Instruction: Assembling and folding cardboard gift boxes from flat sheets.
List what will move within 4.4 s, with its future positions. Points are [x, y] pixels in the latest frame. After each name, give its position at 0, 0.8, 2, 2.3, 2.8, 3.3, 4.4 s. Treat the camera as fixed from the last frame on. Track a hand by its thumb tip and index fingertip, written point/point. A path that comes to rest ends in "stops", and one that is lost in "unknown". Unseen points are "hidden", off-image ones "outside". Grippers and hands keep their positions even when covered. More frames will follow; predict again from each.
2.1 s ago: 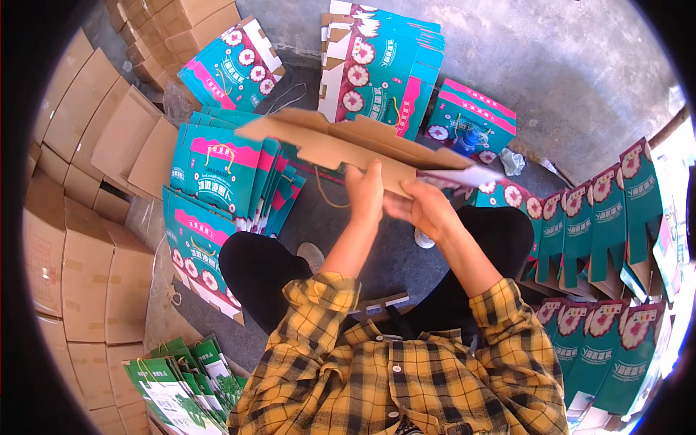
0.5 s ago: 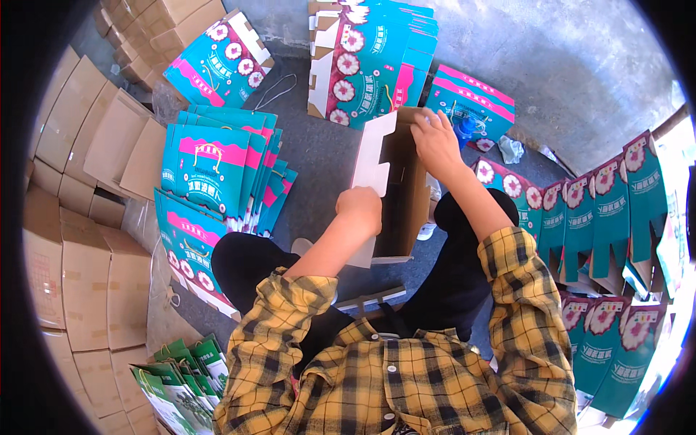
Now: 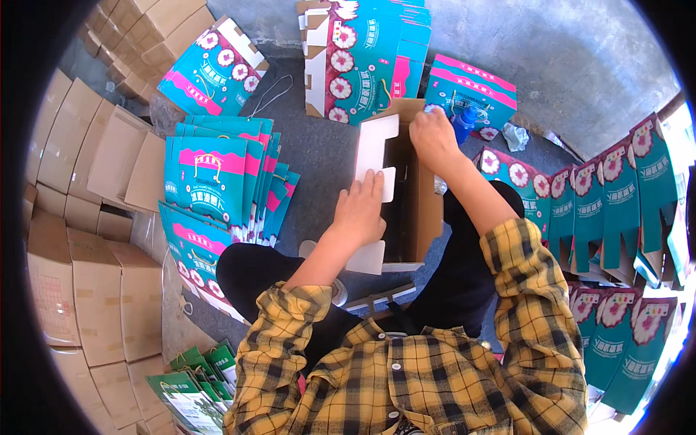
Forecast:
teal and pink gift box: [398, 185] [389, 195] [393, 197] [389, 198] [364, 195] [356, 190] [363, 191]
left hand: [376, 215]/[376, 169] [384, 216]/[380, 187] [402, 262]/[402, 240] [413, 262]/[410, 237] [336, 250]/[339, 237] [347, 232]/[331, 209] [274, 204]/[293, 215]
right hand: [419, 133]/[417, 127] [400, 282]/[404, 270] [411, 236]/[424, 227] [420, 228]/[419, 209] [415, 154]/[420, 160] [404, 190]/[387, 152] [422, 124]/[419, 144]

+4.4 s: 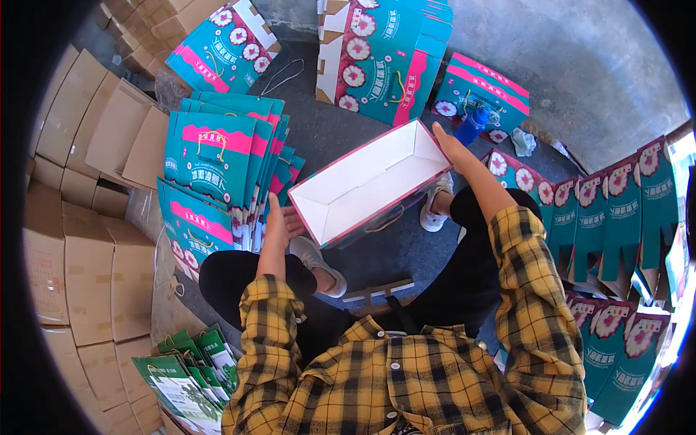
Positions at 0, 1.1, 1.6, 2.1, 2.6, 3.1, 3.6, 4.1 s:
teal and pink gift box: [370, 183] [373, 189] [365, 196] [361, 196] [365, 199] [362, 201] [370, 200] [366, 198]
left hand: [277, 190]/[295, 202] [282, 205]/[295, 200] [300, 202]/[300, 198] [329, 211]/[311, 206] [298, 216]/[293, 207] [317, 212]/[298, 194] [326, 230]/[311, 208] [320, 225]/[311, 216]
right hand: [435, 120]/[429, 139] [441, 120]/[422, 128] [409, 154]/[414, 158] [400, 139]/[404, 153] [407, 170]/[410, 148] [406, 182]/[395, 152] [429, 175]/[428, 164] [412, 189]/[429, 182]

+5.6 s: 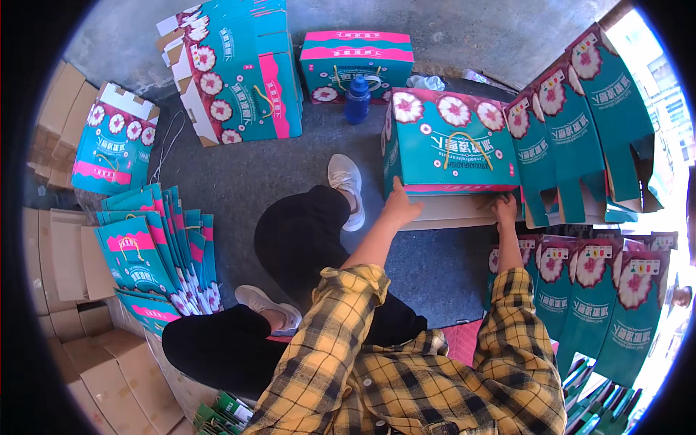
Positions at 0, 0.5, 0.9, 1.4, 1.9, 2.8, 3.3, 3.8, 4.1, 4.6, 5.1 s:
teal and pink gift box: [451, 147] [457, 153] [457, 153] [457, 153] [457, 153] [460, 151] [478, 149] [503, 142] stops
teal and pink gift box: [446, 207] [446, 207] [446, 207] [446, 207] [446, 207] [452, 210] [465, 208] [490, 202] [496, 200] stops
left hand: [421, 200]/[394, 173] [435, 230]/[435, 202] [386, 290]/[387, 265] [378, 286]/[363, 280] [405, 245]/[400, 232] [431, 247]/[438, 226] [458, 251]/[463, 231] [464, 247]/[471, 221] [465, 252]/[477, 230] [457, 255]/[464, 233] [452, 252]/[456, 228]
right hand: [497, 194]/[506, 188] [456, 245]/[457, 238] [391, 273]/[390, 267] [387, 271]/[387, 266] [349, 208]/[352, 198] [394, 146]/[393, 159] [424, 149]/[420, 162] [456, 147]/[449, 160] [432, 155]/[429, 160] [432, 235]/[431, 235] [510, 240]/[521, 231]

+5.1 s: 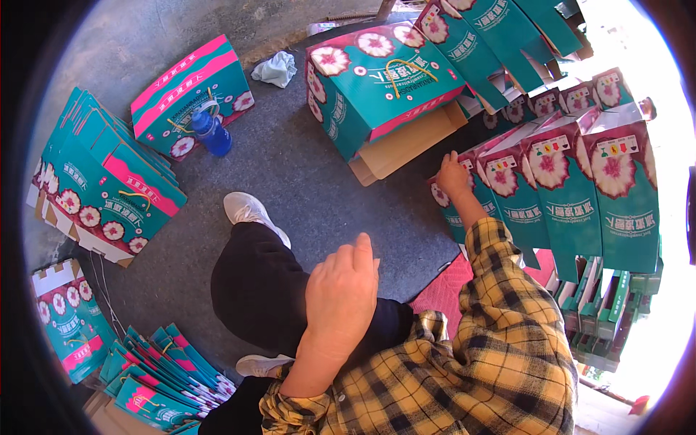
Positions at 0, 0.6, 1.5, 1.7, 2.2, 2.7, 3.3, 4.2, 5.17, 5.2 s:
teal and pink gift box: outside outside outside outside outside outside hidden [203, 326] [206, 333] [210, 332]
left hand: [378, 262]/[366, 234] [259, 376]/[240, 366] [232, 416]/[224, 413] [251, 408]/[248, 405] [247, 418]/[248, 404] outside/[244, 429] outside [268, 351]/[246, 344] [271, 371]/[229, 366] [259, 370]/[218, 365]
right hand: [444, 170]/[451, 154] [413, 193]/[413, 177] [200, 324]/[188, 317] stops

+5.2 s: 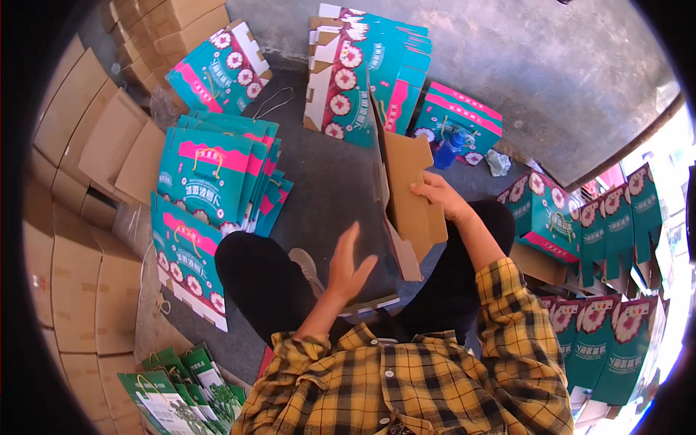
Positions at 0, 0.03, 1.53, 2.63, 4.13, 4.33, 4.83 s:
teal and pink gift box: [402, 196] [404, 199] [395, 198] [393, 200] [363, 202] stops
left hand: [376, 262]/[360, 228] [375, 252]/[357, 217] [385, 264]/[380, 222] [400, 255]/[397, 233] [359, 246]/[349, 223] [362, 250]/[353, 227] [362, 247]/[353, 226]
right hand: [411, 181]/[401, 176] [409, 186]/[400, 181] [409, 117]/[417, 114] [397, 154]/[409, 138] [388, 203]/[379, 171] [389, 217]/[382, 186] [391, 207]/[389, 180]

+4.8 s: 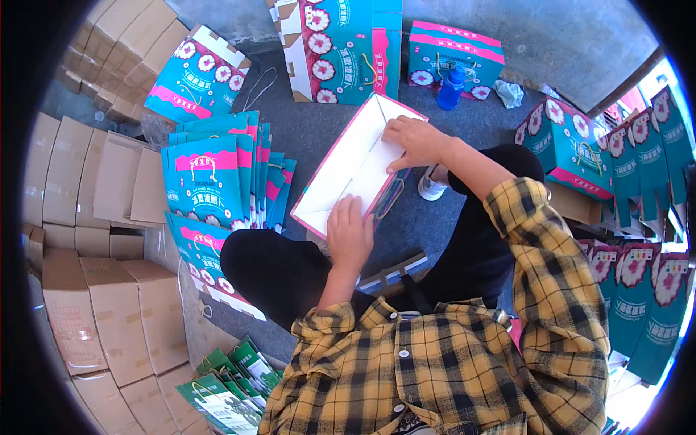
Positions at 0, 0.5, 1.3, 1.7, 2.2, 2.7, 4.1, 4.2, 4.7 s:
teal and pink gift box: [359, 169] [367, 183] [359, 154] [375, 177] [373, 181] [374, 181] [380, 178] [377, 180] [384, 178]
left hand: [370, 214]/[356, 194] [295, 209]/[313, 202] [293, 213]/[302, 200] [316, 217]/[311, 209] [343, 205]/[335, 206] [336, 213]/[332, 212] [360, 220]/[353, 216] [360, 219]/[354, 218] [358, 212]/[349, 211]
right hand: [395, 164]/[388, 135] [407, 98]/[417, 114] [436, 89]/[425, 97] [419, 122]/[417, 123] [395, 139]/[403, 136] [398, 113]/[408, 103] [428, 151]/[438, 139] stops

